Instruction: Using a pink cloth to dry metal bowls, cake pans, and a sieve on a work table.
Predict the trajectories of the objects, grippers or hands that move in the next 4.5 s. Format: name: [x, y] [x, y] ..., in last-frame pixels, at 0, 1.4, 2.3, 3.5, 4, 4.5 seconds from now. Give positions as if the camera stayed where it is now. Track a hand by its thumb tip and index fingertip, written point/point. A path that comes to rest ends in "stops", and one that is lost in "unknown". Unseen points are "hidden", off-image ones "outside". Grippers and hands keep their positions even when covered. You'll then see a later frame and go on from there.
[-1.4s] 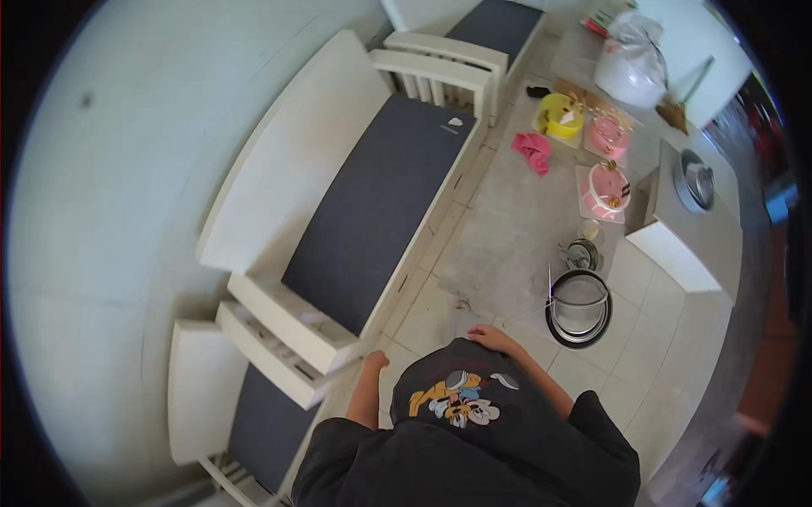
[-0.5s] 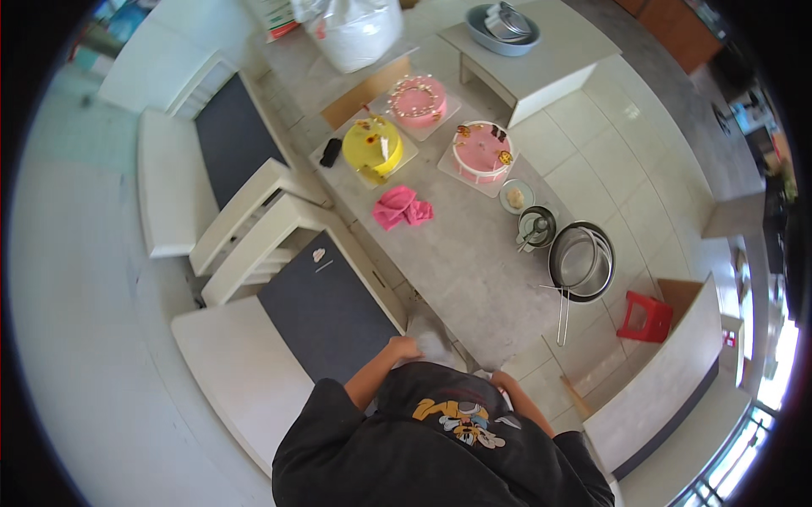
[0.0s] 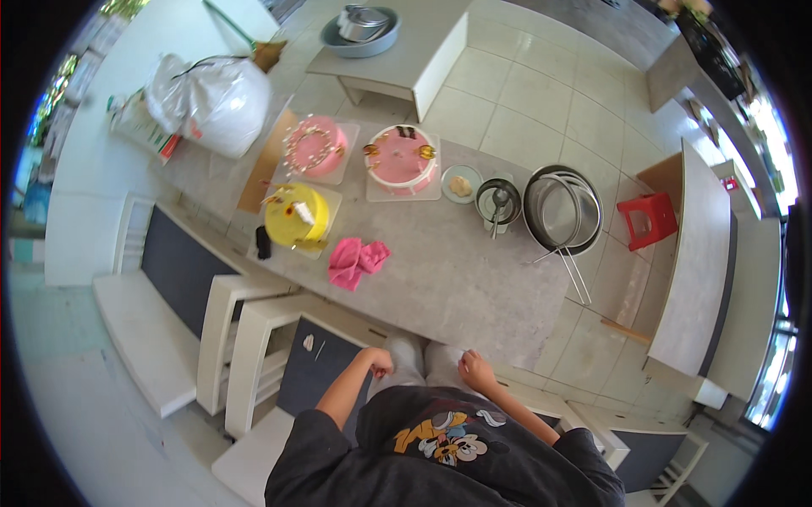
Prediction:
pink cloth: [357, 261] [357, 261] [357, 261] [398, 340] [548, 371] [510, 333]
wire-handled mesh sieve: [556, 215] [556, 215] [539, 279] [427, 313] [427, 313] [412, 304]
small round aluminium cake pan: [562, 208] [562, 208] [546, 283] [438, 319] stops
large steel bowl with nested pans: [562, 212] [559, 210] [538, 280] [434, 334] stops
metal sieve with thin long handle: hidden [565, 202] [543, 277] [437, 323] stops
left hand: [389, 375]/[382, 376] [378, 338]/[373, 343] [379, 328]/[371, 337] [382, 351]/[388, 331] [480, 326]/[485, 311] [402, 351]/[407, 347]
right hand: [458, 367]/[460, 361] [563, 236]/[558, 226] [554, 313]/[546, 304] [469, 389]/[456, 361] [551, 373]/[568, 371] [496, 337]/[510, 325]

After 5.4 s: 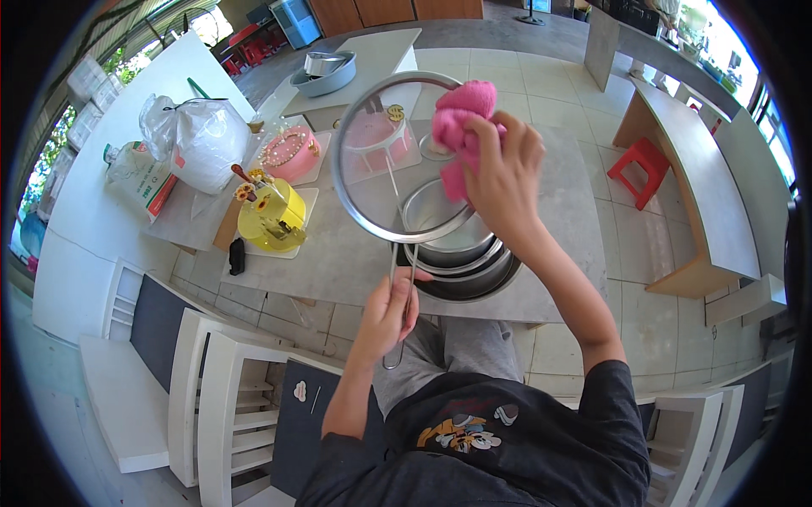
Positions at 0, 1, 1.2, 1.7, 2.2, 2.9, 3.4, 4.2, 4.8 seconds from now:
pink cloth: [462, 127] [330, 226] [409, 162] [289, 218] [356, 232] [395, 210] [421, 183] [356, 153] [466, 156]
wire-handled mesh sieve: [406, 157] [358, 156] [361, 170] [395, 154] [378, 141] [417, 150] [447, 180] [428, 185] [445, 194]
left hand: [406, 278]/[430, 274] [379, 289]/[384, 298] [371, 290]/[376, 297] [396, 285]/[402, 295] [370, 278]/[376, 285] [375, 279]/[381, 286] [398, 293]/[404, 302] [397, 306]/[403, 314] [423, 306]/[429, 317]
right hand: [466, 159]/[469, 124] [349, 226]/[333, 214] [396, 195]/[372, 182] [310, 256]/[301, 248] [335, 270]/[336, 254] [360, 263]/[361, 252] [356, 276]/[348, 251] [322, 139]/[344, 123] [448, 140]/[462, 123]

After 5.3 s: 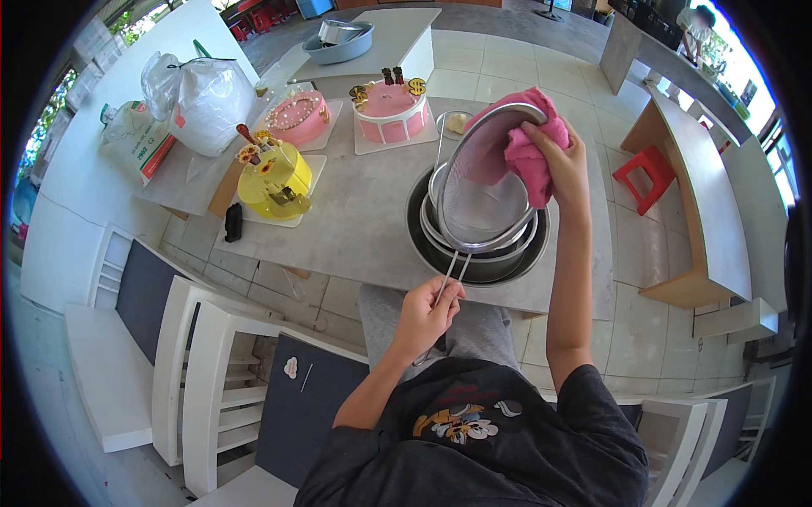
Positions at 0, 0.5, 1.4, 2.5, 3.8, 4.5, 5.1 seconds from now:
pink cloth: [530, 146] [447, 207] [384, 151] [440, 115] [345, 178] [356, 117] [365, 105]
wire-handled mesh sieve: [492, 177] [462, 113] [411, 126] [453, 136] [384, 168] [382, 177] [383, 163]
left hand: [457, 282]/[462, 295] [458, 246]/[466, 243] [428, 237]/[434, 259] [433, 257]/[434, 273] [403, 260]/[404, 273] [404, 258]/[407, 271] [408, 254]/[409, 264]
right hand: [527, 126]/[530, 116] [471, 155]/[462, 161] [407, 199]/[396, 158] [438, 152]/[420, 123] [375, 236]/[342, 216] [348, 126]/[342, 103] [374, 96]/[365, 75]

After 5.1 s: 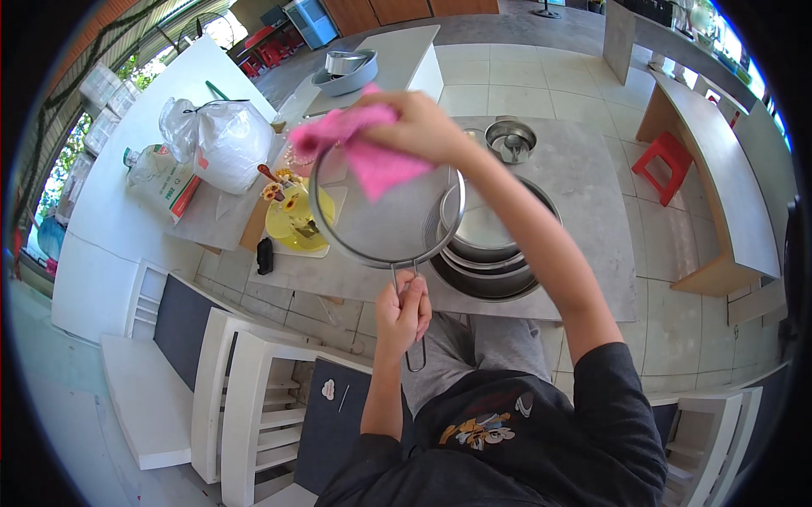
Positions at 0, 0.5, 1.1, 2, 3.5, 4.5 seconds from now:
pink cloth: [362, 146] [347, 226] [372, 109] [408, 247] [442, 303] [348, 164]
wire-handled mesh sieve: [387, 196] [367, 186] [369, 183] [341, 174] [248, 213] [375, 161]
left hand: [419, 279]/[422, 288] [393, 268]/[401, 286] [400, 266]/[411, 285] [383, 287]/[381, 267] [220, 267]/[226, 230] [412, 254]/[411, 260]
right hand: [367, 136]/[358, 117] [383, 255]/[353, 240] [386, 123]/[381, 97] [394, 242]/[395, 209] [438, 318]/[421, 300] [366, 186]/[339, 160]

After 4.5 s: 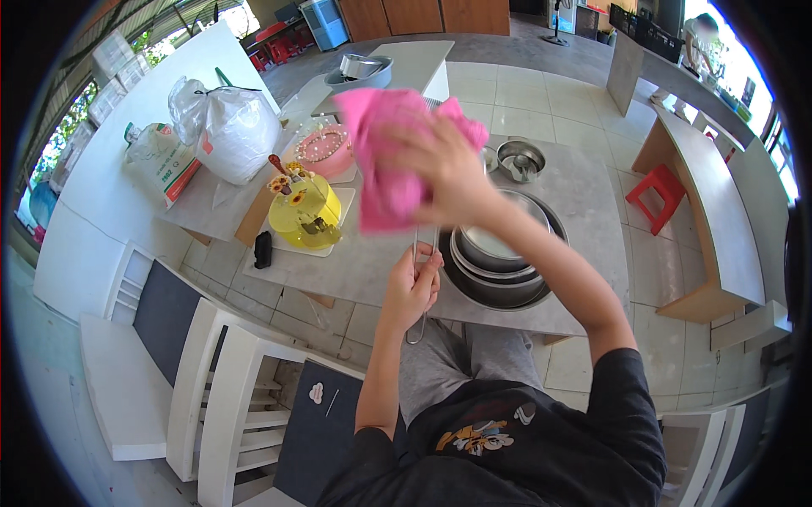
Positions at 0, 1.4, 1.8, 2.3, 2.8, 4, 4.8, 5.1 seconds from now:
pink cloth: [396, 155] [437, 120] [433, 116] [427, 198] [427, 154] [434, 137] [455, 194] [488, 198]
wire-handled mesh sieve: [412, 158] [421, 173] [402, 147] [400, 160] [470, 171] [447, 174] [474, 189] [465, 175]
left hand: [439, 255]/[436, 261] [443, 274]/[440, 279] [443, 260]/[449, 270] [439, 273]/[444, 285] [464, 276]/[467, 288] [455, 273]/[456, 287] [455, 293]/[450, 294] [420, 314]/[438, 290]
right hand: [409, 180]/[389, 149] [448, 113]/[444, 102] [424, 124]/[435, 74] [445, 239]/[419, 219] [409, 196]/[399, 172] [433, 174]/[415, 138] [443, 236]/[450, 213] [486, 216]/[495, 191]

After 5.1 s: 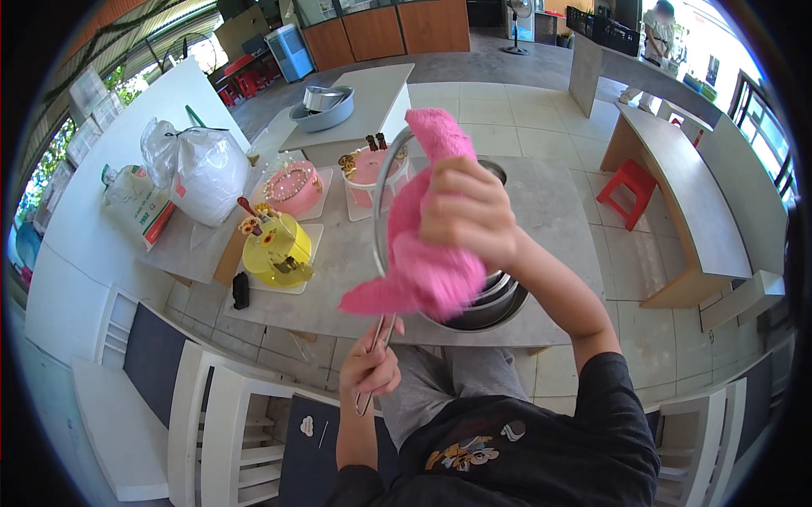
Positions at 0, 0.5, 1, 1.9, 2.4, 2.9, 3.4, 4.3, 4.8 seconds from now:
pink cloth: [425, 234] [385, 232] [411, 211] [571, 232] [561, 280] [569, 270] [476, 279] [409, 247] [413, 200]
wire-handled mesh sieve: [412, 209] [393, 192] [379, 201] [349, 244] [355, 237] stops
small round aluminium cake pan: [472, 260] [472, 260] [472, 260] [472, 260] [472, 260] [459, 220] [456, 205] [422, 234] [437, 226]
left hand: [383, 346]/[399, 322] [420, 306]/[425, 292] [413, 312]/[416, 297] [364, 313]/[364, 321] [390, 257]/[380, 254] [413, 242]/[414, 208] [423, 251]/[388, 200] [371, 234]/[374, 215] [373, 232]/[369, 212]
right hand: [426, 251]/[430, 227] [405, 230]/[391, 203] [417, 226]/[391, 209] [589, 235]/[591, 220] [557, 288]/[565, 268] [580, 277]/[583, 267] [484, 241]/[484, 221] [438, 270]/[435, 265] [422, 214]/[410, 196]

